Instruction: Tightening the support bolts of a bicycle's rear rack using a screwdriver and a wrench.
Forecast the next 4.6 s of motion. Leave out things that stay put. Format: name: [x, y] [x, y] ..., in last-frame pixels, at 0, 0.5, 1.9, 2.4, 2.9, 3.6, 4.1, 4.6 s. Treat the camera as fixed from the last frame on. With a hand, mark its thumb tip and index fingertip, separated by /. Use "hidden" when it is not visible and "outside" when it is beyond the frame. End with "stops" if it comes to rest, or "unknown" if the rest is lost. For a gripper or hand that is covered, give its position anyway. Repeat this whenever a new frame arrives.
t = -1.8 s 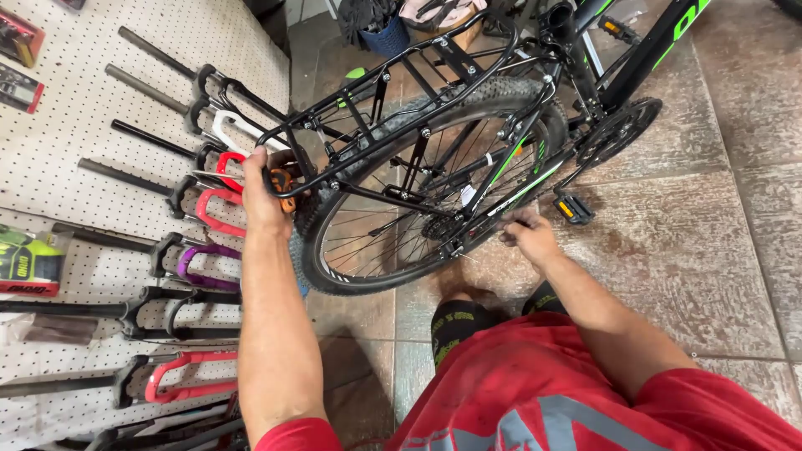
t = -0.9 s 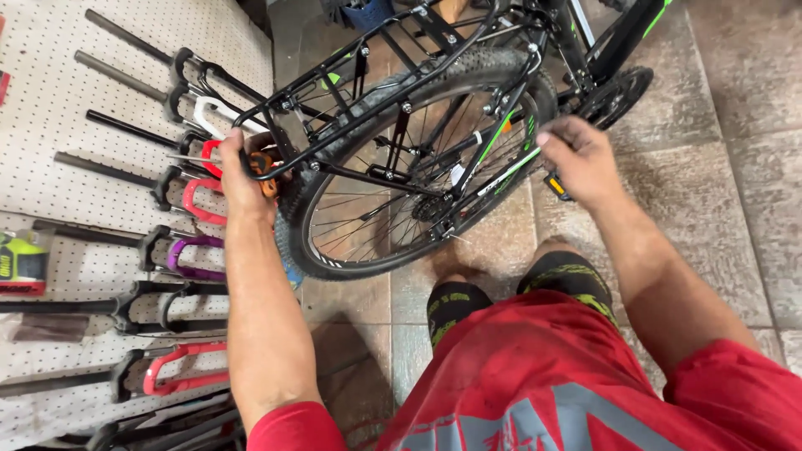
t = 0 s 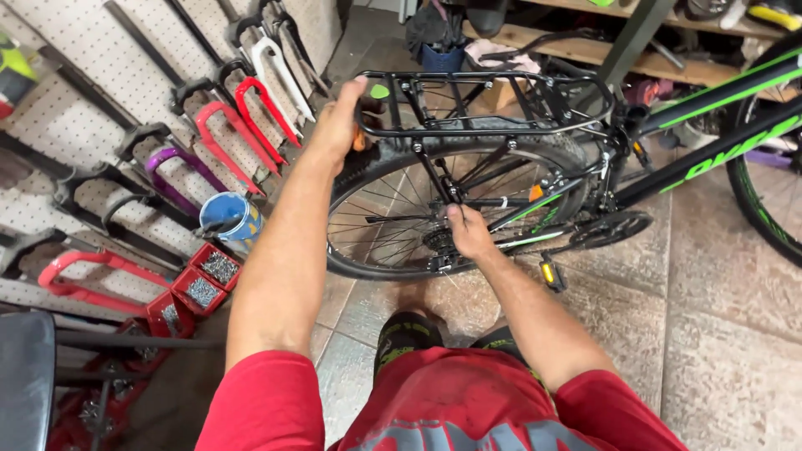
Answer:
orange T-handle screwdriver: [360, 135] [331, 156] [411, 229] stops
left hand: [362, 78]/[386, 114] [345, 118]/[343, 138] [427, 228]/[414, 214] [436, 226]/[423, 222] [409, 219]/[417, 232] [402, 229]/[403, 210] [416, 238]/[416, 231] [411, 228]/[397, 216]
right hand: [451, 207]/[439, 216] [458, 202]/[455, 226] [476, 213]/[459, 229] stops

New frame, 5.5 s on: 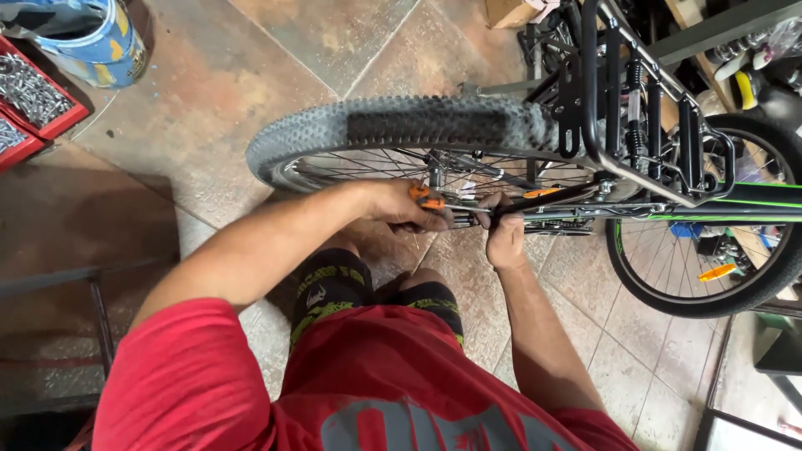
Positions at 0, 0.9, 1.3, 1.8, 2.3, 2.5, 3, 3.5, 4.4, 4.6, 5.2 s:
orange T-handle screwdriver: [430, 200] [429, 205] [429, 198] [381, 243] [266, 73] [291, 54] [401, 80] [412, 102] [407, 121] [415, 113] [405, 121]
left hand: [450, 231]/[441, 227] [460, 202]/[425, 212] [446, 206]/[416, 195] [403, 255]/[384, 236] [275, 87]/[292, 91] [313, 15]/[317, 51] [408, 92]/[399, 96] [418, 114]/[408, 118] [411, 133]/[406, 132] [426, 118]/[421, 132] [410, 93]/[403, 132]
right hand: [517, 217]/[474, 211] [498, 206]/[466, 204] [483, 203]/[457, 205] [447, 215]/[442, 224] [485, 226]/[480, 225] [488, 225]/[483, 225] [474, 234]/[469, 236] [467, 248]/[462, 252] [463, 307]/[458, 314] [460, 305]/[456, 301] [441, 311]/[447, 312]

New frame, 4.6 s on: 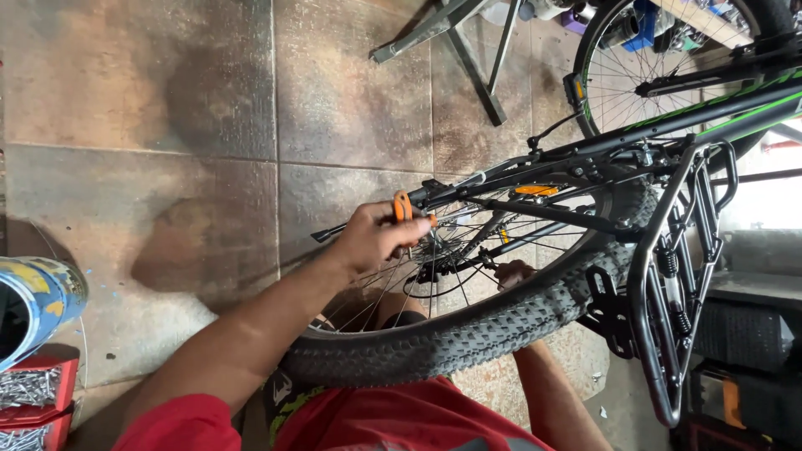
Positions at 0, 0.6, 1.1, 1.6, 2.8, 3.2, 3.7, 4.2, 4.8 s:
orange T-handle screwdriver: [411, 215] [407, 231] [412, 226] [412, 230] [408, 217] [400, 219] [394, 214] [404, 238] [309, 158]
left hand: [430, 226]/[423, 223] [405, 217]/[403, 226] [421, 253]/[436, 231] [416, 261]/[400, 235] [432, 237]/[432, 217] [433, 211]/[451, 199] [427, 227]/[408, 235] [412, 230]/[407, 227] [341, 154]/[345, 159]
right hand: [510, 297]/[503, 291] [484, 285]/[489, 282] [478, 285]/[485, 284] [477, 282]/[486, 281] [504, 307]/[496, 288] [503, 289]/[499, 272] [492, 271]/[489, 269] [509, 270]/[509, 272] [490, 246]/[480, 246]

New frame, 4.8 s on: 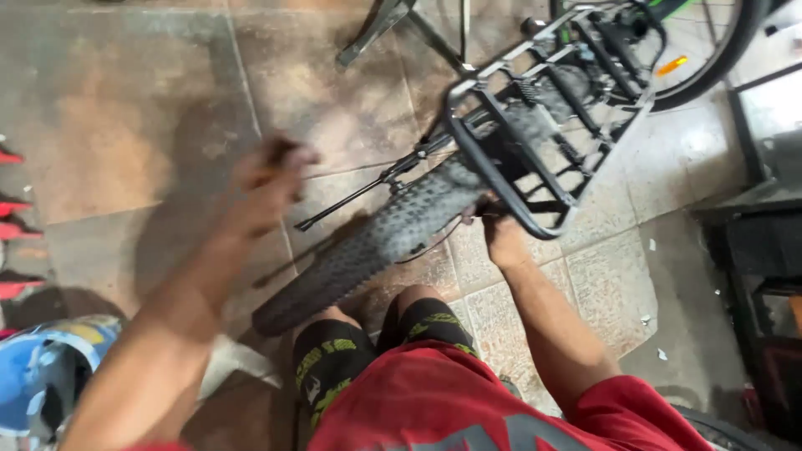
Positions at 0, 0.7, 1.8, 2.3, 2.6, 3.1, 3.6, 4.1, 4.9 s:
orange T-handle screwdriver: [278, 160] [415, 251] [426, 251] [438, 263] [441, 337] [378, 302] [322, 272] [261, 239] [225, 230]
left hand: [305, 150]/[312, 154] [450, 252]/[434, 252] [453, 250]/[455, 233] [455, 254]/[462, 239] [485, 318]/[492, 307] [335, 210]/[319, 198] [335, 225]/[307, 201] [293, 215]/[257, 187] [253, 199]/[227, 189]
right hand: [483, 209]/[476, 212] [511, 209]/[468, 215] [497, 205]/[467, 219] [505, 207]/[469, 209] [494, 213]/[461, 209] [512, 233]/[492, 225] [662, 203]/[627, 195] [621, 84]/[626, 65] [621, 63]/[627, 66]

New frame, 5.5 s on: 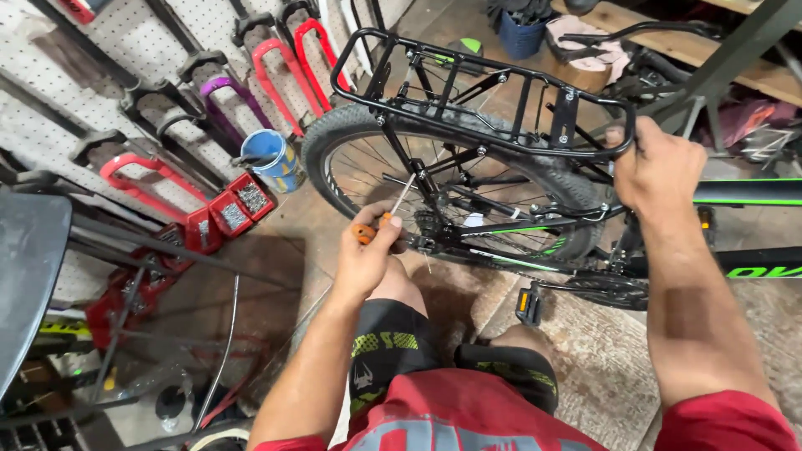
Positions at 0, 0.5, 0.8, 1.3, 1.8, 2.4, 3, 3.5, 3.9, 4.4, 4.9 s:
orange T-handle screwdriver: [373, 229] [383, 237] [386, 235] [384, 232] [382, 229] [394, 226] [395, 221] [393, 219] [404, 230] [397, 229] [378, 229]
left hand: [396, 219]/[395, 207] [404, 222]/[403, 216] [400, 206]/[403, 215] [407, 211]/[411, 206] [404, 206]/[406, 204] [411, 242]/[405, 195] [415, 261]/[407, 188] [415, 230]/[406, 194] [413, 243]/[398, 206] [407, 248]/[406, 204] [404, 210]/[412, 198]
right hand: [615, 127]/[628, 138] [605, 126]/[629, 155] [605, 124]/[627, 152] [609, 128]/[638, 161] [618, 126]/[617, 139] [614, 126]/[615, 135] [615, 124]/[614, 138] [617, 128]/[613, 134] [616, 128]/[613, 143] [621, 128]/[619, 122] [617, 132]/[611, 133]

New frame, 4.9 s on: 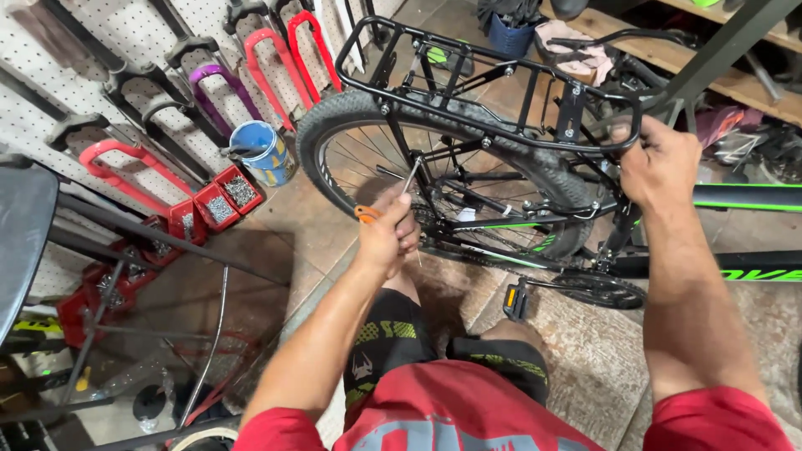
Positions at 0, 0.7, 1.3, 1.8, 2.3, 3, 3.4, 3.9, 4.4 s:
orange T-handle screwdriver: [378, 214] [390, 208] [424, 217] [454, 208] [453, 231] [436, 198] [439, 213] [274, 203] [322, 72]
left hand: [405, 195]/[412, 184] [414, 206]/[412, 188] [456, 194]/[458, 182] [482, 244]/[457, 161] [458, 268]/[428, 189] [458, 204]/[452, 152] [421, 214]/[451, 147] [300, 201]/[290, 212] [350, 71]/[344, 83]
right hand: [617, 119]/[608, 122] [617, 116]/[609, 130] [602, 119]/[604, 126] [593, 122]/[615, 148] [595, 122]/[604, 145] [584, 118]/[597, 142] [594, 119]/[602, 139] [623, 132]/[624, 117] [666, 129]/[657, 128]

